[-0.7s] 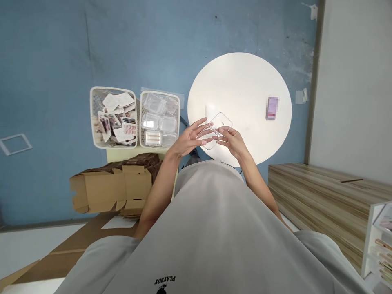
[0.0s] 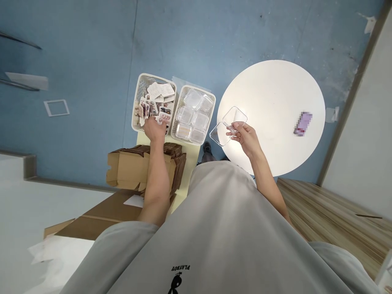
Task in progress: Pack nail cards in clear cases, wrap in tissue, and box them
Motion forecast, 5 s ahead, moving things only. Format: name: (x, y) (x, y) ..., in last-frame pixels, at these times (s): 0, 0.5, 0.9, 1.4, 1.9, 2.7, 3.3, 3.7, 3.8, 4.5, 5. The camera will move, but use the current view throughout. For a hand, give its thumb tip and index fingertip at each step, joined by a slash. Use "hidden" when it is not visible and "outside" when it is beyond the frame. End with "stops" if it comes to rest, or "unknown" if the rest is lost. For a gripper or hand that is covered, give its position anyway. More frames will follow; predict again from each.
clear plastic hinged case: (228, 127) (241, 128) (271, 136) (283, 153) (281, 157) (261, 148) (262, 152) stops
card of pink nails: (164, 118) (162, 115) (268, 147) (282, 160) (286, 162) (263, 148) (262, 152) stops
white tissue wrapping sheet: hidden hidden hidden hidden hidden hidden hidden hidden hidden (135, 264) outside
left hand: (166, 121)/(158, 117) (163, 113)/(162, 116) (262, 143)/(251, 139) (276, 158)/(273, 149) (280, 146)/(271, 148) (260, 153)/(251, 141) (241, 165)/(234, 161) (226, 198)/(220, 191) (220, 209)/(214, 201) outside/(180, 284) outside/(187, 275)
right hand: (234, 121)/(232, 125) (249, 122)/(244, 127) (285, 134)/(270, 138) (300, 151)/(282, 150) (305, 161)/(285, 149) (265, 154)/(264, 152) (265, 154)/(266, 152) (250, 160)/(249, 155) (237, 170)/(236, 165) (145, 275)/(144, 249) outside/(137, 273)

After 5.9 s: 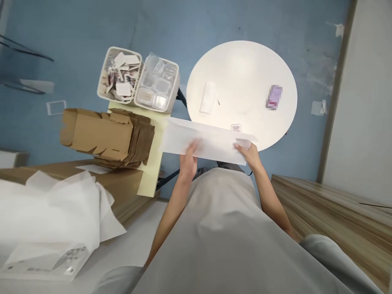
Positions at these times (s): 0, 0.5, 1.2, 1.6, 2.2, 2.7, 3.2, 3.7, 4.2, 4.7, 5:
clear plastic hinged case: (236, 128) hidden hidden hidden (229, 129) (224, 127) (226, 131) (228, 128) (228, 129) (235, 129) hidden
card of pink nails: (236, 128) hidden hidden hidden (229, 129) (223, 127) (226, 131) (227, 129) (228, 130) hidden hidden
white tissue wrapping sheet: (208, 141) (241, 119) (236, 125) (247, 121) (258, 132) (242, 129) (240, 131) (242, 131) (244, 130) (246, 126) (240, 127)
left hand: (197, 143)/(195, 137) (214, 122)/(210, 119) (214, 128)/(213, 127) (224, 118)/(223, 124) (231, 126)/(226, 125) (223, 124)/(219, 124) (219, 128)/(216, 127) (218, 130)/(218, 130) (223, 133)/(223, 127) (238, 135)/(236, 125) (230, 132)/(228, 125)
right hand: (235, 143)/(237, 141) (261, 125)/(263, 134) (254, 128)/(257, 133) (266, 124)/(266, 130) (279, 135)/(278, 139) (262, 130)/(262, 136) (248, 128)/(251, 126) (228, 135)/(230, 124) (228, 134)/(230, 123) (234, 126)/(235, 128) (239, 125)/(237, 132)

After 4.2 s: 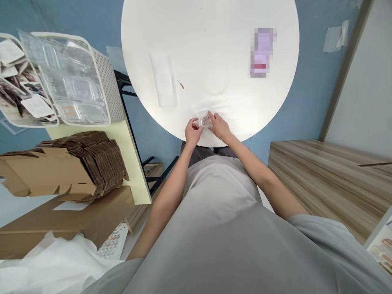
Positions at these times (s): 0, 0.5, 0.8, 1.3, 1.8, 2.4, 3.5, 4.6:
clear plastic hinged case: (205, 120) (214, 120) hidden hidden hidden hidden hidden hidden
white tissue wrapping sheet: (225, 117) (227, 114) (220, 114) (216, 115) (216, 108) (217, 110) (215, 111) (161, 74)
left hand: (200, 128)/(199, 119) (219, 129)/(214, 114) (209, 124)/(205, 115) unknown
right hand: (208, 126)/(207, 111) (211, 119)/(214, 118) (217, 114)/(218, 121) (217, 114)/(219, 122) (216, 117)/(215, 116) (225, 112)/(223, 111) (221, 119)/(221, 120) (170, 79)/(171, 79)

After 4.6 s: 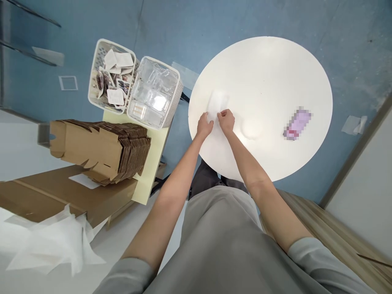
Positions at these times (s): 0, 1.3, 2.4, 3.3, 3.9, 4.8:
brown cardboard mailer box: (86, 150) (95, 147) (105, 140) (103, 104) (251, 137) (248, 143)
left hand: (213, 122)/(210, 112) (113, 172)/(110, 165) (123, 173)/(120, 169) (88, 174)/(108, 159) (219, 152)/(217, 146) (239, 153)/(232, 139)
right hand: (220, 114)/(220, 114) (112, 160)/(113, 157) (104, 124)/(109, 126) (148, 145)/(165, 142) (270, 172)/(271, 175) (252, 152)/(259, 143)

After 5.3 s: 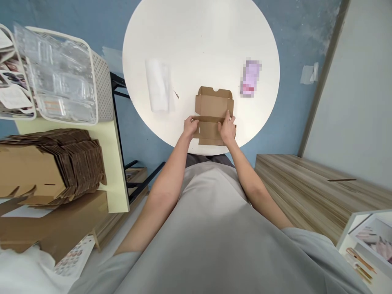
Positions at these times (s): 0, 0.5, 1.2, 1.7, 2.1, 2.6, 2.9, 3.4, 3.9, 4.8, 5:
left hand: (199, 121)/(199, 118) (195, 130)/(196, 121) (199, 129)/(198, 127) (201, 129)/(198, 127) (199, 128)/(198, 126) (198, 130)/(200, 127) (199, 130)/(200, 126) (208, 134)/(202, 126) (209, 141)/(207, 133) (201, 140)/(198, 129) (198, 137)/(194, 127)
right hand: (218, 121)/(226, 110) (210, 143)/(220, 118) (215, 141)/(219, 117) (215, 143)/(218, 119) (216, 140)/(219, 121) (212, 146)/(217, 120) (216, 137)/(221, 119) (230, 131)/(227, 131) (223, 134)/(225, 130) (221, 130)/(222, 132) (217, 128)/(218, 133)

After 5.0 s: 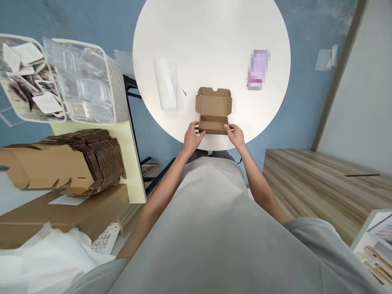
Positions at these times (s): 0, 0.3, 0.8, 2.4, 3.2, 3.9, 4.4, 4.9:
white tissue wrapping sheet: (168, 85) (168, 85) (172, 86) (213, 103) (214, 131) (212, 129) (210, 130) hidden
folded white tissue packet: (162, 83) (162, 83) (167, 79) (211, 106) hidden hidden hidden hidden
brown cardboard mailer box: (214, 111) (213, 109) (213, 109) (213, 109) (213, 128) (211, 124) (210, 125) (213, 129)
left hand: (205, 132)/(201, 123) (178, 108)/(172, 104) (174, 90)/(165, 85) (205, 102)/(201, 102) (207, 131)/(209, 127) (210, 135)/(211, 126) (197, 123)/(195, 119) unknown
right hand: (224, 123)/(225, 128) (230, 122)/(230, 127) (231, 133)/(233, 136) (217, 101)/(224, 104) (221, 131)/(220, 129) (211, 131)/(215, 126) (214, 131)/(212, 127) (212, 132)/(211, 130)

